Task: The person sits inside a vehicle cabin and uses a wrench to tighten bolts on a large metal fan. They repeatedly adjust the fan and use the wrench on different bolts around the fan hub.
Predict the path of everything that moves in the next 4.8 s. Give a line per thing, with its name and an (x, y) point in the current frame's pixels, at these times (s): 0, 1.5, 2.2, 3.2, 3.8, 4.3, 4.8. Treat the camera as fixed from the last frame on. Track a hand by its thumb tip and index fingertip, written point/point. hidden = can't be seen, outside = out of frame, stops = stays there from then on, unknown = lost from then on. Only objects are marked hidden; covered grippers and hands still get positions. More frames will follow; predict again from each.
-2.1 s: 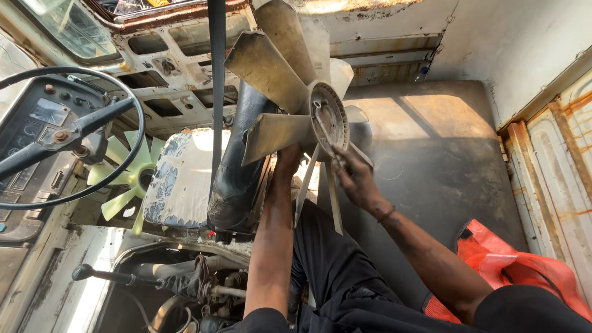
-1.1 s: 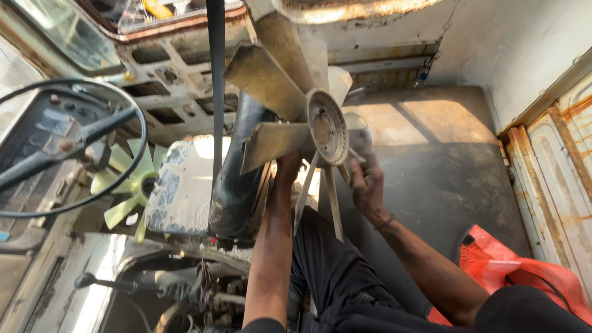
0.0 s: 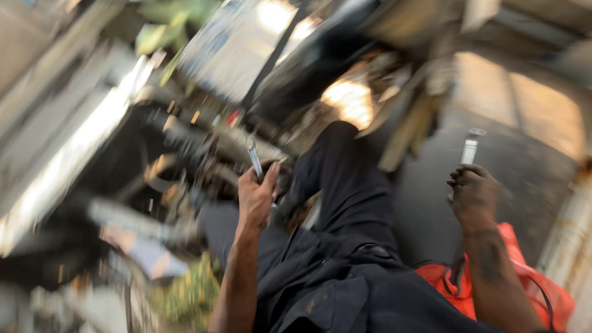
silver ring wrench: (465, 165) (488, 161) stops
silver ring wrench: (256, 165) (214, 212) (222, 209) (207, 213) (264, 210) (180, 251) (144, 312)
left hand: (276, 165)/(280, 161) (236, 213)/(240, 206) (244, 215)/(247, 207) (226, 214)/(238, 208) (281, 230)/(284, 219) (191, 262)/(191, 259) (149, 321)/(147, 319)
right hand: (458, 175)/(459, 166) (252, 201)/(246, 194) (261, 195)/(269, 208) (248, 231)/(231, 198) (285, 216)/(285, 226) (306, 241)/(317, 260) (302, 252)/(312, 268)

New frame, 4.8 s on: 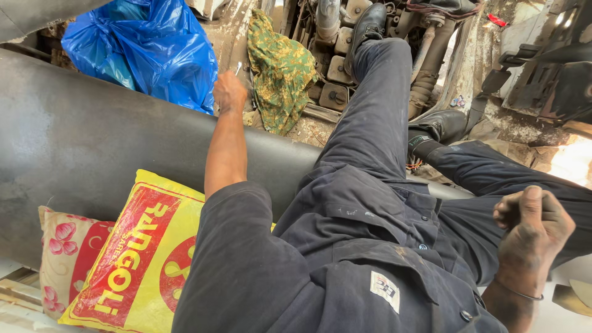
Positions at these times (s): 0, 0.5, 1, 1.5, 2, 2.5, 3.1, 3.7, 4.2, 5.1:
silver ring wrench: (236, 74) (204, 48) (314, 55) (539, 50) outside outside outside outside outside outside
left hand: (235, 86)/(233, 83) (214, 63)/(206, 62) (335, 68)/(325, 69) (531, 70)/(528, 65) outside outside outside outside outside outside
right hand: (534, 190)/(505, 208) (580, 233)/(549, 241) outside outside outside outside outside outside outside outside

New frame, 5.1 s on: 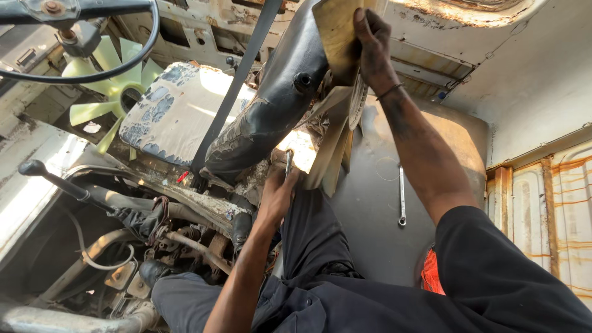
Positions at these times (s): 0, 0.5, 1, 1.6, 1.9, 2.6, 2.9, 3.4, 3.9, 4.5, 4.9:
large dirty beige fan: (344, 97) (369, 87) (351, 104) (362, 103) (357, 109) (354, 109) (358, 113) (355, 107) (356, 104) stops
silver ring wrench: (402, 194) (402, 194) (402, 194) (402, 194) (402, 194) (404, 194) (396, 197) (385, 148) (398, 144) (385, 140) (373, 123)
silver ring wrench: (288, 168) (316, 142) (310, 137) hidden hidden hidden hidden hidden hidden hidden hidden
left hand: (293, 166)/(293, 172) (316, 148)/(323, 157) (309, 142)/(314, 151) (337, 117)/(340, 114) (333, 119)/(335, 111) (328, 110)/(330, 101) (331, 117)/(338, 116) (336, 120)/(341, 107) (333, 112)/(341, 112) (320, 86)/(336, 89) (322, 96)/(334, 98)
right hand: (359, 14)/(359, 34) (424, 15)/(400, 21) (350, 31)/(354, 53) (426, 171)/(416, 174) (415, 175)/(407, 176) (401, 204)/(410, 202) (398, 203)/(403, 204) (390, 167)/(393, 166) (400, 165)/(403, 160) (392, 161)/(396, 155) (383, 146)/(384, 127)

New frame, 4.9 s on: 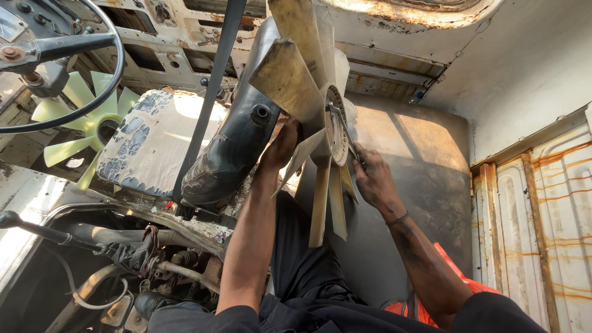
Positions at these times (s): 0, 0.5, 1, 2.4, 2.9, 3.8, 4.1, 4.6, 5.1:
silver ring wrench: (347, 137) (338, 140) (336, 138) (335, 59) (338, 137) (382, 169) (379, 181) (373, 203) (373, 203)
left hand: (291, 118)/(305, 117) (300, 117)/(315, 121) (304, 115)/(319, 113) (300, 113)/(314, 116) (304, 114)/(322, 120) (311, 122)/(319, 116) (311, 126)/(316, 116) (312, 130)/(316, 125) (311, 131)/(314, 123)
right hand: (357, 162)/(357, 141) (342, 162)/(345, 139) (337, 159)/(343, 138) (341, 40)/(337, 34) (351, 180)/(347, 150) (377, 166)/(388, 169) (331, 96)/(334, 107) (328, 111)/(329, 99) (330, 110)/(327, 102)

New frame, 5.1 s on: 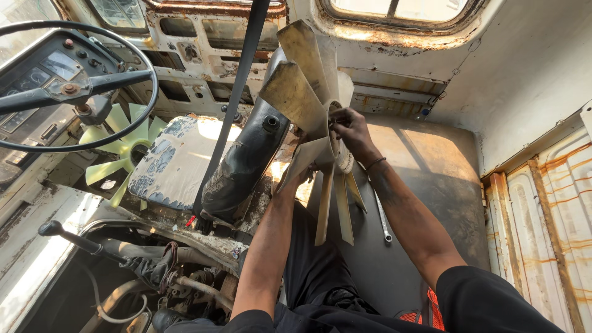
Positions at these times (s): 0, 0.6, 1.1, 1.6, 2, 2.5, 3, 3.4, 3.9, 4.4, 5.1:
silver ring wrench: (381, 213) (381, 213) (381, 213) (381, 213) (381, 213) (381, 213) (368, 163) (331, 147) (326, 144) (348, 130) (318, 78)
small dark nut: hidden hidden hidden hidden (399, 152) (421, 196) stops
left hand: (317, 145)/(321, 138) (316, 143)/(322, 141) (311, 137)/(323, 141) (306, 135)/(321, 136) (330, 160)/(326, 156) (327, 162)/(321, 162) (322, 139)/(331, 144) (312, 130)/(327, 137) (308, 129)/(326, 138) (308, 130)/(325, 138) (313, 139)/(319, 131)
right hand: (333, 124)/(330, 118) (335, 125)/(330, 118) (337, 126)/(332, 121) (328, 120)/(332, 125) (396, 159)/(399, 154) (388, 207)/(398, 205) (372, 183)/(374, 171) (339, 164)/(345, 145) (335, 169)/(340, 148) (363, 140)/(361, 135) (336, 56)/(329, 50)

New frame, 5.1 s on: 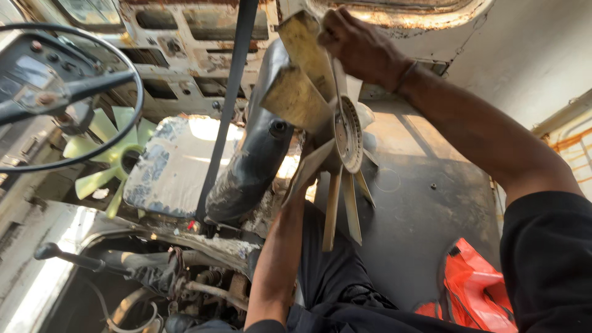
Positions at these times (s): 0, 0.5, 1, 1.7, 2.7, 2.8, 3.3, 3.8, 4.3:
silver ring wrench: (336, 83) (353, 155) (379, 187) (437, 258) stops
left hand: (317, 136)/(322, 126) (328, 142)/(321, 125) (327, 140)/(320, 126) (320, 145)/(323, 146) (321, 139)/(325, 145) (319, 138)/(324, 141) (324, 127)/(331, 131) (326, 129)/(332, 132) (342, 168)/(346, 170)
right hand: (339, 47)/(332, 40) (360, 187)/(366, 174) (359, 121)/(363, 123) (363, 129)/(363, 132) (336, 111)/(343, 113) (336, 111)/(343, 112) (335, 112)/(342, 113) (336, 116)/(342, 114) (367, 135)/(370, 133)

